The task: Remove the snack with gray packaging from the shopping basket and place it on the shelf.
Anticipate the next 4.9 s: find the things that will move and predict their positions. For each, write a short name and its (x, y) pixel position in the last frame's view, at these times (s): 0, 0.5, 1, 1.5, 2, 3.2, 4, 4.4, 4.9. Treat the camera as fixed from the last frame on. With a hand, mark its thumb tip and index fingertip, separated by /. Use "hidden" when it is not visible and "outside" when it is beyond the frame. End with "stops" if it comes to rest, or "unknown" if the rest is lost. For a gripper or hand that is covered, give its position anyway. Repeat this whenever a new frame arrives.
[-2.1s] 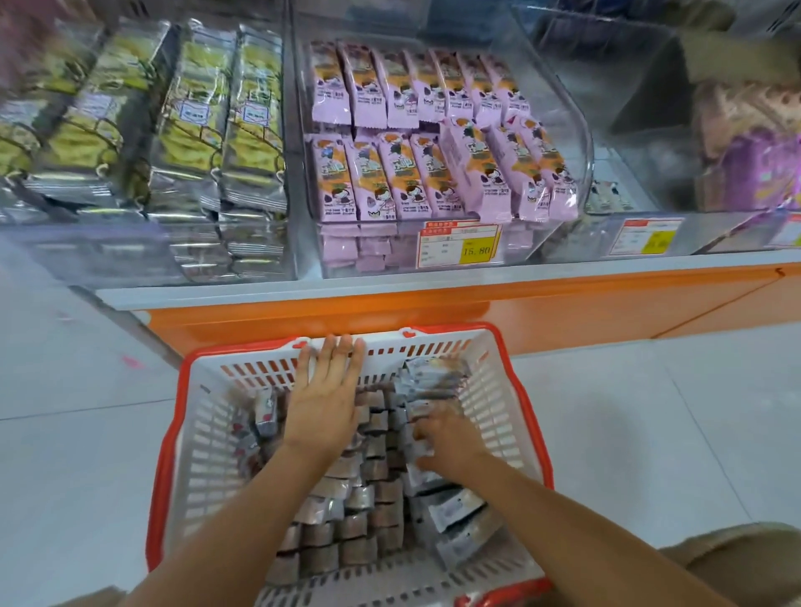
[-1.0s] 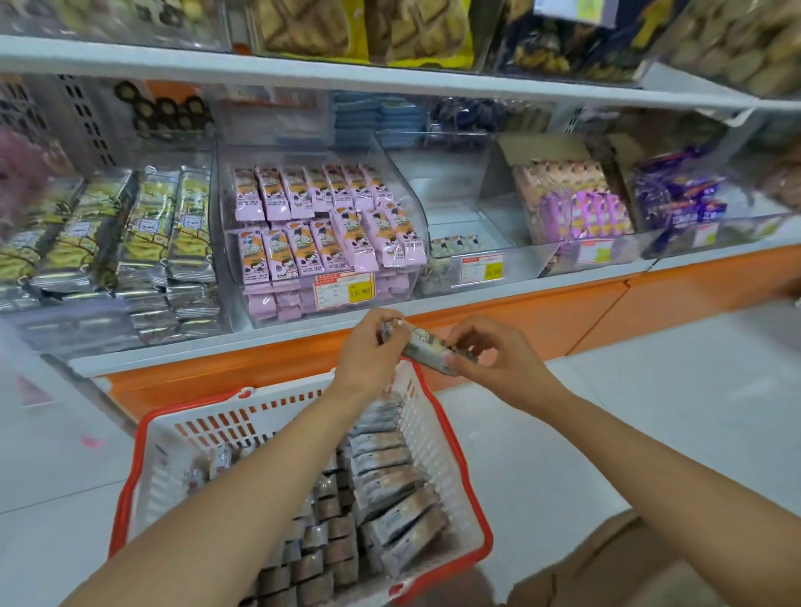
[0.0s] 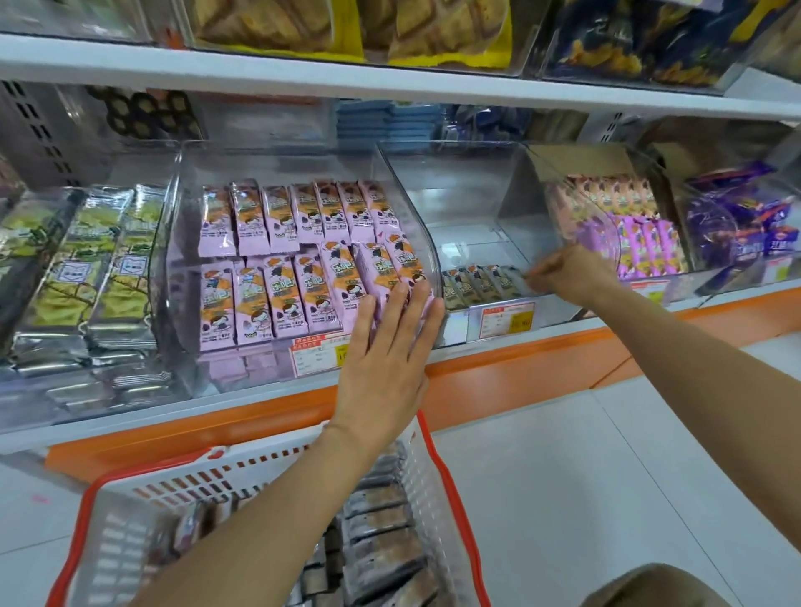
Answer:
gray snack packet: hidden hidden hidden hidden (358, 504) (548, 268) (537, 273) stops
left hand: (412, 355)/(431, 293) (409, 366)/(427, 296) (309, 477)/(317, 421) (275, 517)/(278, 444) (301, 476)/(301, 434) (422, 356)/(428, 288) (400, 387)/(416, 317) (300, 510)/(308, 433) (280, 506)/(277, 453)
right hand: (527, 280)/(528, 278) (523, 277)/(512, 269) (365, 493)/(357, 476) (355, 581)/(349, 549) (373, 496)/(358, 465) (556, 262)/(566, 263) (493, 304)/(487, 299) (376, 460)/(371, 454) (355, 470)/(352, 444)

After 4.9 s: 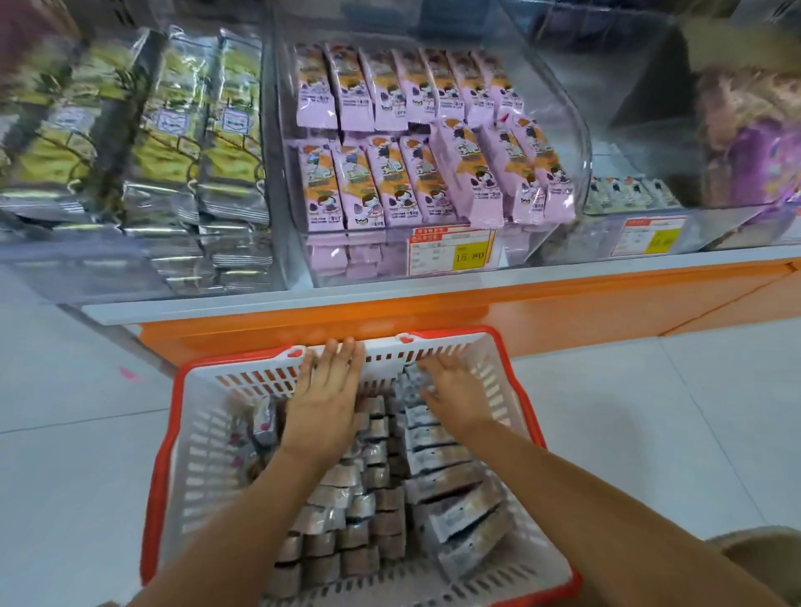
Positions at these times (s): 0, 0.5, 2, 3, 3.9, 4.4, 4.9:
gray snack packet: (416, 377) (418, 379) (636, 140) (621, 140) (624, 150) stops
gray snack packet: hidden hidden hidden hidden (414, 390) (410, 398) (472, 373)
left hand: (357, 409)/(349, 360) (354, 412)/(351, 347) (583, 222)/(586, 160) (571, 239)/(588, 164) (353, 429)/(346, 365) (351, 415)/(350, 354) (401, 383)/(409, 340)
right hand: (424, 386)/(421, 361) (421, 385)/(427, 361) (682, 131)/(685, 137) (655, 128)/(649, 127) (419, 386)/(415, 365) (424, 402)/(406, 376) (489, 351)/(492, 341)

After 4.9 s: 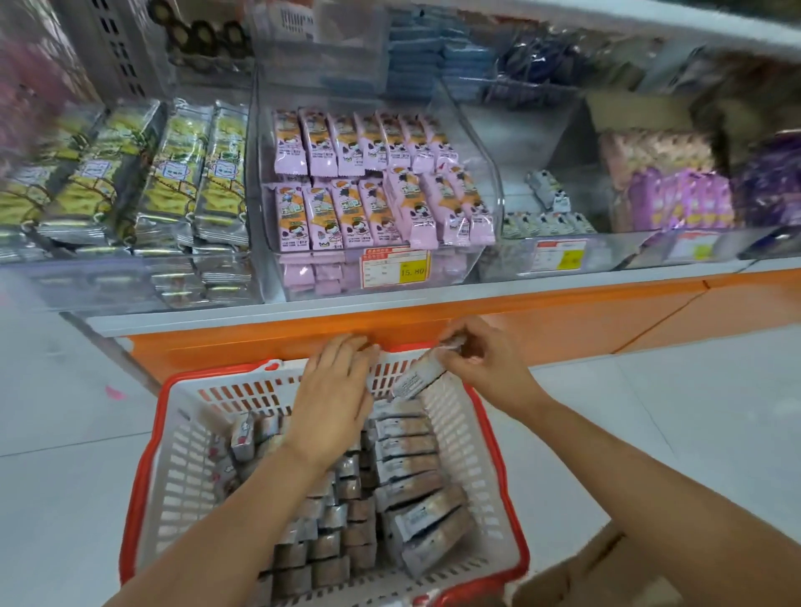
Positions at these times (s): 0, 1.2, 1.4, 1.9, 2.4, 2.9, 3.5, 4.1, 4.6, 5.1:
gray snack packet: (423, 370) (534, 177) (533, 179) (539, 188) stops
gray snack packet: hidden hidden hidden hidden hidden (384, 406) (379, 408) (540, 293) (563, 172) (518, 185)
left hand: (365, 385)/(373, 347) (476, 274)/(492, 214) (476, 273)/(492, 215) (466, 283)/(486, 215) (407, 346)/(425, 296) (311, 425)/(317, 365) (311, 425)/(317, 367) (399, 305)/(401, 261) (464, 268)/(487, 204) (469, 263)/(488, 207)
right hand: (438, 352)/(440, 343) (539, 177)/(541, 175) (542, 194)/(538, 187) (555, 186)/(552, 176) (480, 263)/(476, 259) (386, 425)/(379, 404) (399, 434)/(383, 417) (577, 286)/(573, 269) (570, 173)/(583, 162) (526, 198)/(529, 185)

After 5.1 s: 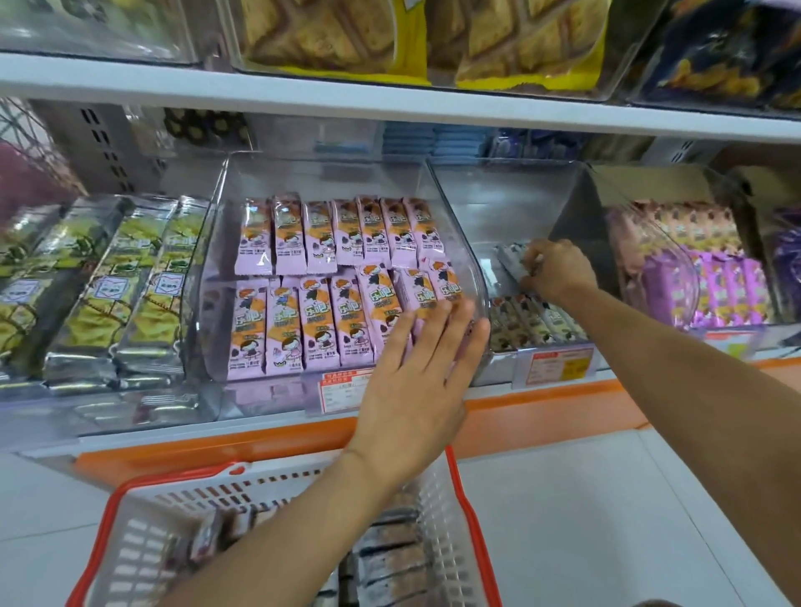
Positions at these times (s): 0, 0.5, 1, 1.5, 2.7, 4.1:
gray snack packet: hidden hidden hidden (369, 538) (597, 293) (508, 280)
left hand: (450, 379)/(471, 315) (442, 392)/(460, 323) (308, 537)/(317, 468) (257, 555)/(270, 477) (406, 423)/(425, 359) (371, 477)/(394, 413)
right hand: (525, 277)/(528, 263) (534, 260)/(531, 261) (362, 537)/(359, 522) (371, 578)/(366, 555) (623, 313)/(636, 297) (476, 375)/(464, 373)

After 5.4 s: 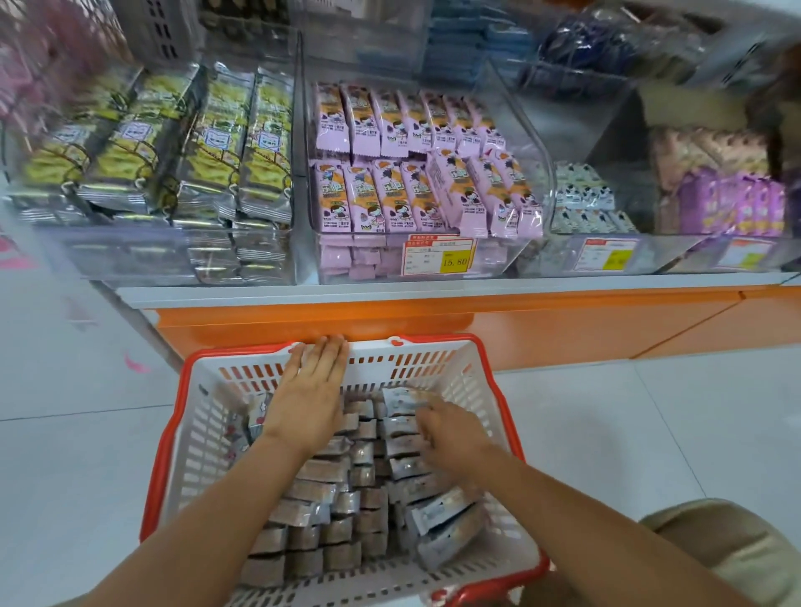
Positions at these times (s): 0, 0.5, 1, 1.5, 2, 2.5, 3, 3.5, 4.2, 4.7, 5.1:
gray snack packet: (408, 400) (593, 292) (585, 167) (537, 179) (544, 180) (553, 181) stops
gray snack packet: hidden hidden hidden hidden hidden (426, 404) (399, 395) (399, 407) (583, 288) (592, 183) (537, 165)
left hand: (345, 395)/(347, 333) (455, 305)/(473, 249) (463, 281)/(497, 208) (455, 281)/(494, 210) (455, 289)/(495, 216) (354, 398)/(369, 337) (338, 407)/(341, 351) (328, 411)/(340, 349) (439, 320)/(452, 261) (469, 282)/(487, 219) (466, 272)/(486, 209)
right hand: (425, 440)/(423, 425) (632, 290)/(633, 261) (591, 176)/(611, 167) (534, 197)/(533, 178) (568, 175)/(559, 167) (424, 370)/(419, 360) (408, 407)/(397, 376) (406, 412)/(399, 386) (603, 296)/(621, 274) (589, 183)/(617, 180) (529, 182)/(536, 170)

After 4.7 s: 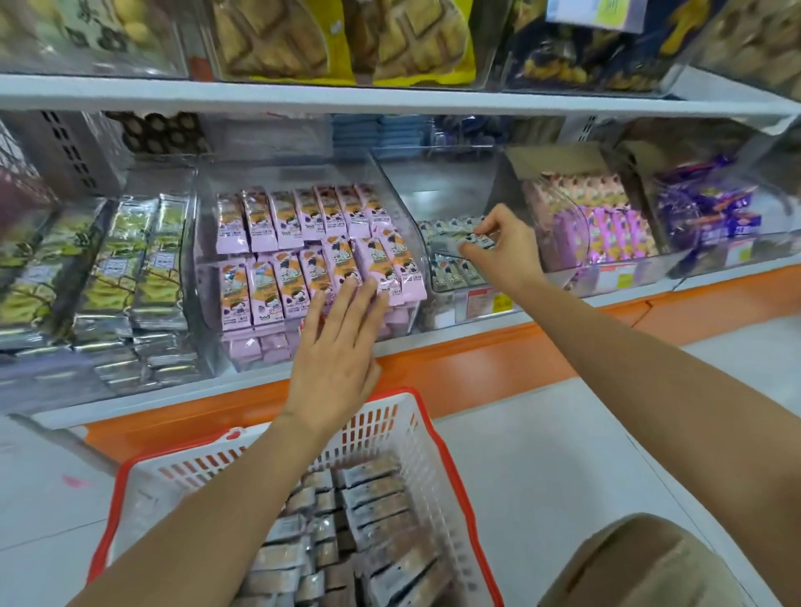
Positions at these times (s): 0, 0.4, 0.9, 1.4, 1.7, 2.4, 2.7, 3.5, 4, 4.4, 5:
gray snack packet: (461, 244) (428, 229) (427, 234) (431, 244) (431, 244) hidden hidden hidden hidden hidden hidden
gray snack packet: (369, 471) (369, 471) (369, 471) (369, 471) (369, 471) (359, 469) (351, 470) (484, 256) (428, 230) (416, 235) (427, 244)
left hand: (368, 348)/(374, 290) (366, 339)/(372, 282) (361, 342)/(369, 283) (345, 404)/(353, 355) (283, 482)/(290, 420) (271, 479)/(271, 420) (276, 471)/(272, 416) (368, 349)/(375, 291) (367, 333)/(368, 282) (364, 337)/(366, 282) (359, 342)/(368, 282)
right hand: (461, 243)/(481, 238) (425, 243)/(430, 233) (423, 248)/(420, 235) (410, 296)/(404, 293) (352, 448)/(345, 439) (367, 503)/(353, 475) (361, 480)/(348, 454) (511, 252)/(515, 246) (423, 238)/(425, 228) (412, 252)/(411, 242) (434, 232)/(418, 227)

